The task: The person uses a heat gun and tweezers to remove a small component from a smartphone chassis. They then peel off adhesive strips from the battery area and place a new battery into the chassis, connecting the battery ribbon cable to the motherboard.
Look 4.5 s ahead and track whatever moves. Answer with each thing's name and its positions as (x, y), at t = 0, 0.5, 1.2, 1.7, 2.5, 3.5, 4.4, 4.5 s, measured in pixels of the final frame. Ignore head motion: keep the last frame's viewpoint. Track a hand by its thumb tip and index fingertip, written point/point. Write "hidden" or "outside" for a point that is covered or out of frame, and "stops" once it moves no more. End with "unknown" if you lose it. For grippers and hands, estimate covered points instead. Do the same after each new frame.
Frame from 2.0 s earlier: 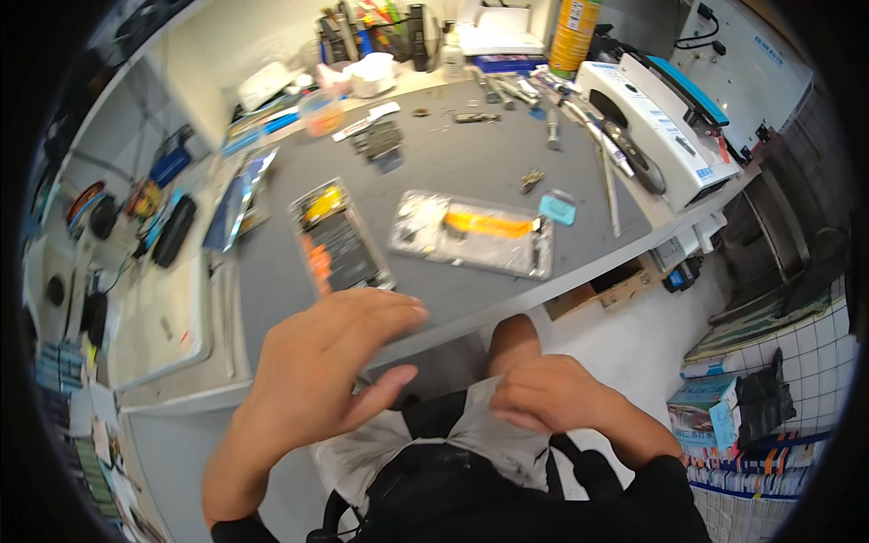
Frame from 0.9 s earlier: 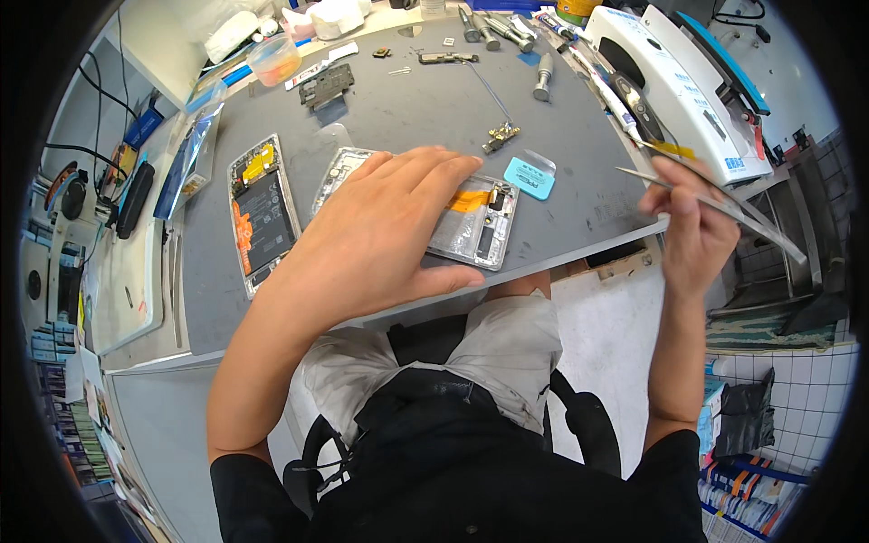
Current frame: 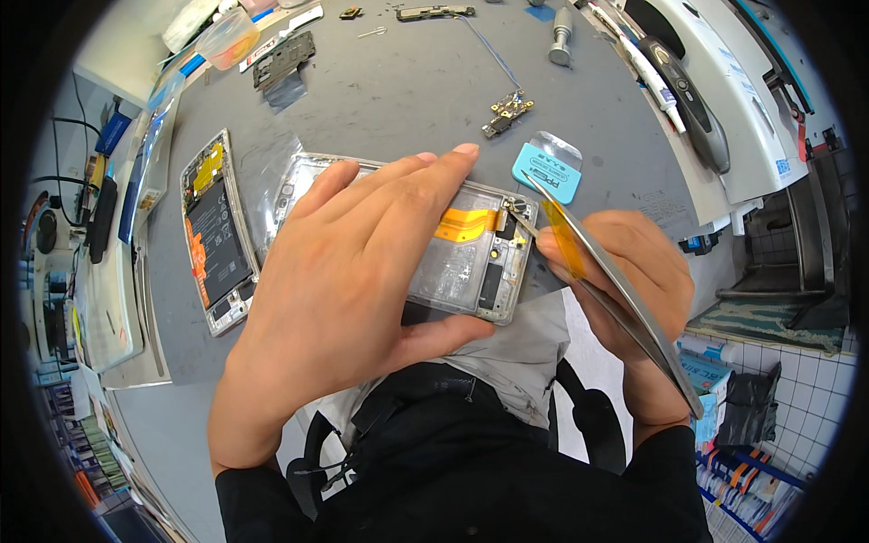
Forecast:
strip of amber tape: (565, 242) (565, 248) (569, 250) (575, 251) (568, 266) (571, 258) (567, 269) (569, 269)
left hand: (464, 325)/(469, 151) (466, 326)/(470, 155) (467, 327)/(472, 158) (467, 328)/(471, 160) (462, 333)/(483, 182) stops
right hand: (541, 264)/(550, 236) (545, 268)/(551, 237) (547, 264)/(552, 239) (552, 264)/(553, 240) (552, 265)/(563, 247) (547, 267)/(558, 244) (553, 270)/(565, 253) (554, 270)/(566, 254)

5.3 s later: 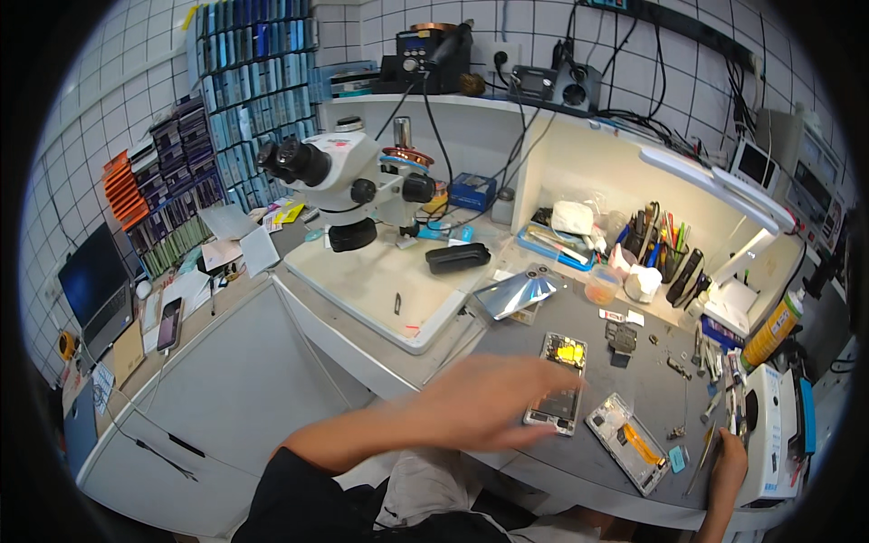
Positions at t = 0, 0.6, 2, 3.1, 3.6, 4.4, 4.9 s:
black heat gun: (448, 48) (448, 48) (448, 48) (448, 48) (449, 42) (445, 20) (551, 86)
left hand: (542, 427)/(573, 376) (437, 55)/(411, 64) (409, 48)/(392, 56) (426, 42)/(400, 54) (446, 67)/(425, 66) (454, 41)/(421, 29) (497, 10)/outside
right hand: (725, 446)/(725, 432) (742, 449)/(745, 434) (719, 473)/(721, 465) (717, 473)/(717, 465) (715, 480)/(716, 472) (712, 481)/(714, 473) (723, 473)/(723, 462)

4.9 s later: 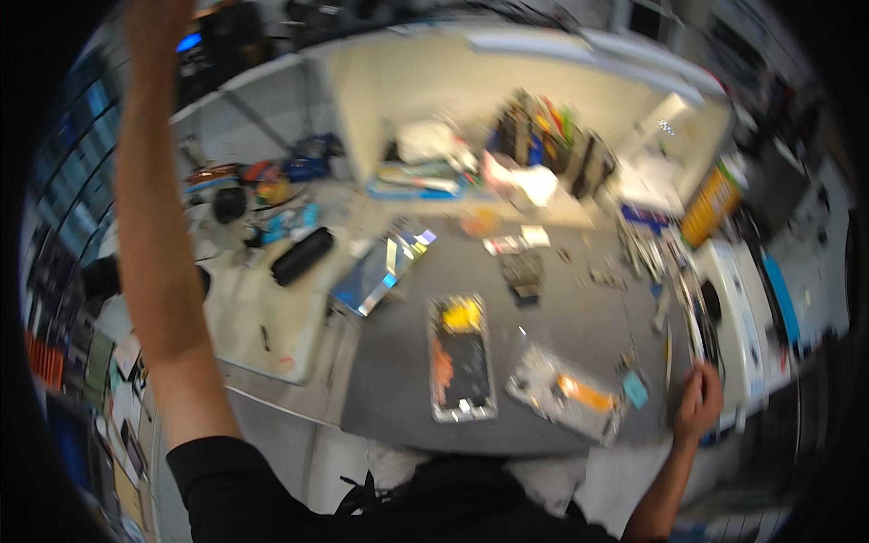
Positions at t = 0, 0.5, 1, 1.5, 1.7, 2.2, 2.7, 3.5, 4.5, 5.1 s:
metal tweezers: (668, 369) (668, 369) (668, 369) (668, 369) (668, 369) (668, 369) (668, 369) (668, 369) (687, 431) (713, 418)
black heat gun: (309, 34) (598, 276) (648, 296) (644, 288) (642, 293) (639, 291) (637, 284) (609, 280) (596, 297) (600, 306)
right hand: (700, 376)/(697, 364) (695, 394)/(709, 325) (619, 348)/(630, 304) (621, 342)/(627, 314) (623, 347)/(626, 322) (624, 346)/(628, 321) (623, 346)/(627, 317) (707, 340)/(704, 324) (672, 437)/(675, 415) (689, 405)/(692, 386)

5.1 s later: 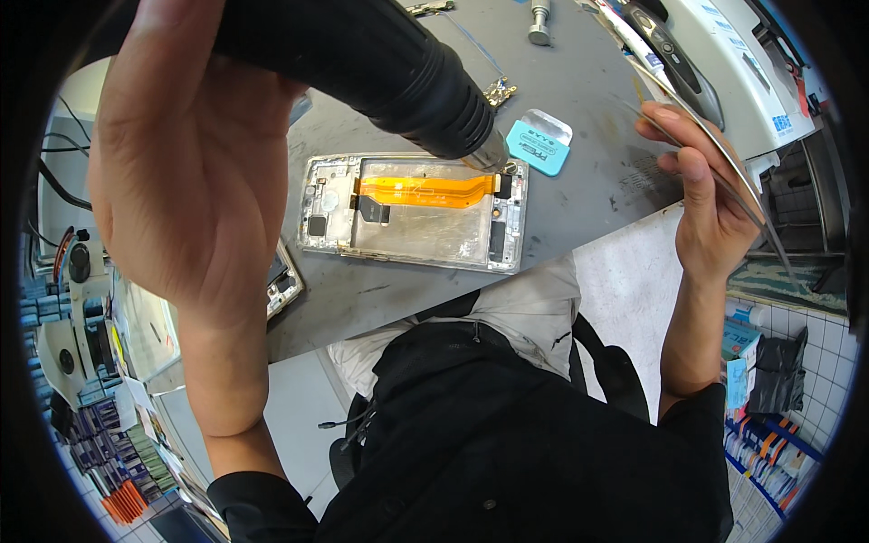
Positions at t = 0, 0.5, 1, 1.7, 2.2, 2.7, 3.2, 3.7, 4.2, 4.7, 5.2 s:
metal tweezers: (726, 176) (697, 189) (619, 256) (655, 241) (624, 243) (598, 252) (591, 248) (585, 247) (581, 249) (587, 245) (577, 247)
right hand: (666, 153)/(657, 116) (631, 189)/(629, 146) (551, 255)/(560, 214) (635, 285)/(632, 210) (591, 270)/(597, 252) (577, 301)/(578, 260) (574, 295)/(573, 260) (568, 289)/(563, 256) (569, 283)/(560, 256) (570, 283)/(565, 250) (566, 278)/(559, 254)

